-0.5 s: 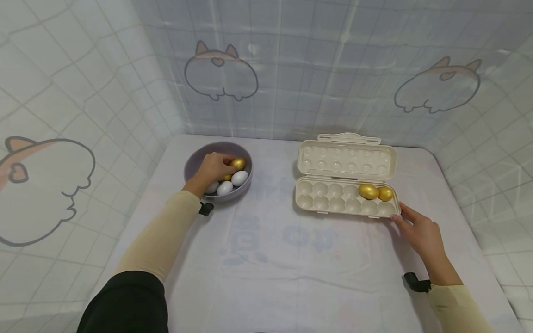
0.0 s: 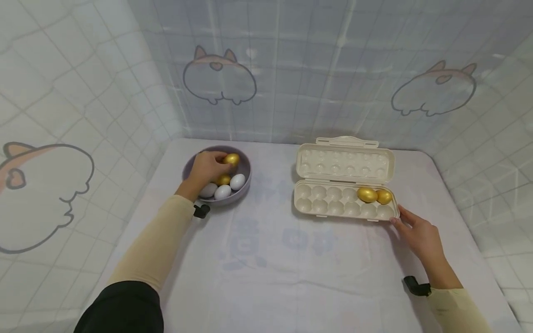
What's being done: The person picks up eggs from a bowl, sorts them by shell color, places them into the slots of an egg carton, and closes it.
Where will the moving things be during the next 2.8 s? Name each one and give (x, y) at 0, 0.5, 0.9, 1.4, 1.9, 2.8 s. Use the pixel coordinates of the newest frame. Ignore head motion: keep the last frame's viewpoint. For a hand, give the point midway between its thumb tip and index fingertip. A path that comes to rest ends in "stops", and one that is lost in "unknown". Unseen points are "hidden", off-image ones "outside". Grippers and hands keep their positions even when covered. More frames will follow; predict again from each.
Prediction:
gold egg: (231, 160) (239, 148) (253, 146) (273, 148) (293, 153) (333, 173)
left hand: (221, 161) (230, 149) (244, 147) (265, 150) (286, 153) (324, 175)

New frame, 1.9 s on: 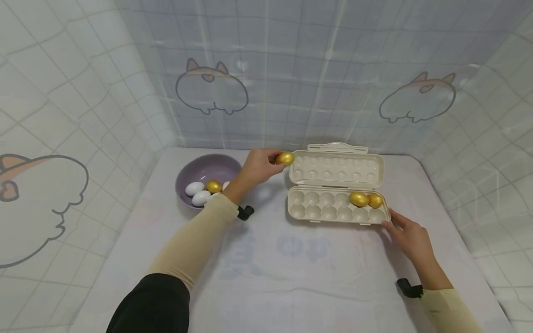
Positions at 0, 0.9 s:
gold egg: (285, 159) (324, 178)
left hand: (278, 160) (316, 181)

